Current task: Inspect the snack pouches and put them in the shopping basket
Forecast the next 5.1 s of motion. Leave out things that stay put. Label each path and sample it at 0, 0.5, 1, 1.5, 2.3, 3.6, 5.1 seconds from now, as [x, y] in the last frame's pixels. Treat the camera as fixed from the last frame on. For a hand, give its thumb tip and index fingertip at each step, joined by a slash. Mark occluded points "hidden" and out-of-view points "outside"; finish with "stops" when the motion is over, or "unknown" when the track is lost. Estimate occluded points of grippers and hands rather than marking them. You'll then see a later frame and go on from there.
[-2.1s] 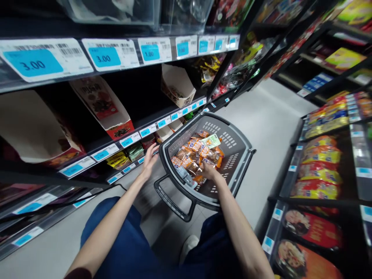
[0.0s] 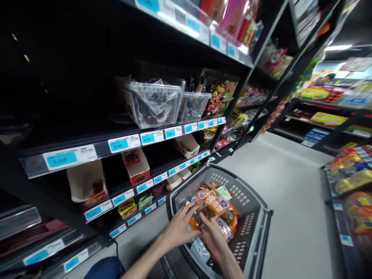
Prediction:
bunch of orange snack pouches: [205, 211] [210, 207] [209, 205] [204, 205] [202, 209] [198, 209] [198, 213]
left hand: [199, 234]/[202, 206] [198, 215]/[197, 211] [198, 210]/[195, 196] [193, 203]/[190, 187] [191, 209]/[194, 193] [195, 205]/[195, 209] [196, 205]/[195, 214]
right hand: [204, 214]/[202, 207] [210, 212]/[211, 205] [216, 205]/[213, 200] [206, 207]/[204, 204] [216, 207]/[214, 207] [206, 205]/[203, 215] [206, 205]/[203, 218]

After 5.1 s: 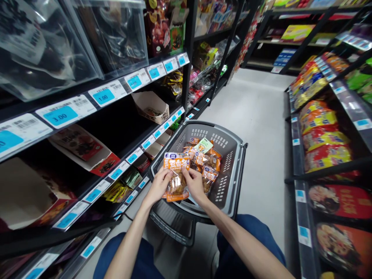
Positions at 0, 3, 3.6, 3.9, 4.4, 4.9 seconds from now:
grey shopping basket: [199, 169] [199, 169] [199, 169] [199, 169] [216, 162] [228, 142]
bunch of orange snack pouches: [176, 177] [208, 152] [213, 158] [217, 157] [215, 156] [233, 136]
left hand: [172, 171]/[174, 178] [152, 168]/[149, 163] [153, 173]/[154, 167] [173, 172]/[177, 168] [178, 168]/[180, 163] [195, 156]/[186, 149]
right hand: [182, 167]/[183, 178] [204, 160]/[205, 154] [209, 167]/[213, 160] [212, 166]/[219, 160] [211, 165]/[217, 159] [229, 140]/[232, 138]

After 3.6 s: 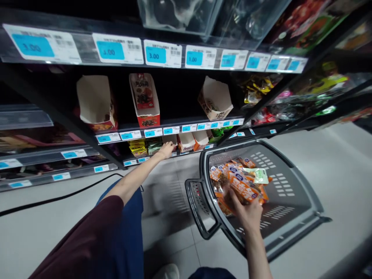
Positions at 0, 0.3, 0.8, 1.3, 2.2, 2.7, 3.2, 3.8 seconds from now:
grey shopping basket: [259, 194] [259, 194] [251, 195] [260, 182] [280, 179] [279, 181] [299, 179] [299, 179]
bunch of orange snack pouches: [242, 186] [247, 188] [245, 185] [286, 184] [294, 170] [294, 174] [284, 169] [273, 172]
left hand: [173, 152]/[176, 149] [191, 165]/[196, 165] [200, 166]/[203, 163] [222, 169]/[217, 156] [247, 158]/[238, 148] [247, 155]/[237, 145] [290, 170]/[300, 155] [280, 178]/[281, 171]
right hand: [231, 190]/[239, 187] [235, 192]/[245, 192] [234, 190]/[243, 190] [279, 184]/[282, 186] [283, 170]/[291, 173] [280, 168]/[287, 174] [279, 173]/[289, 167] [269, 171]/[281, 161]

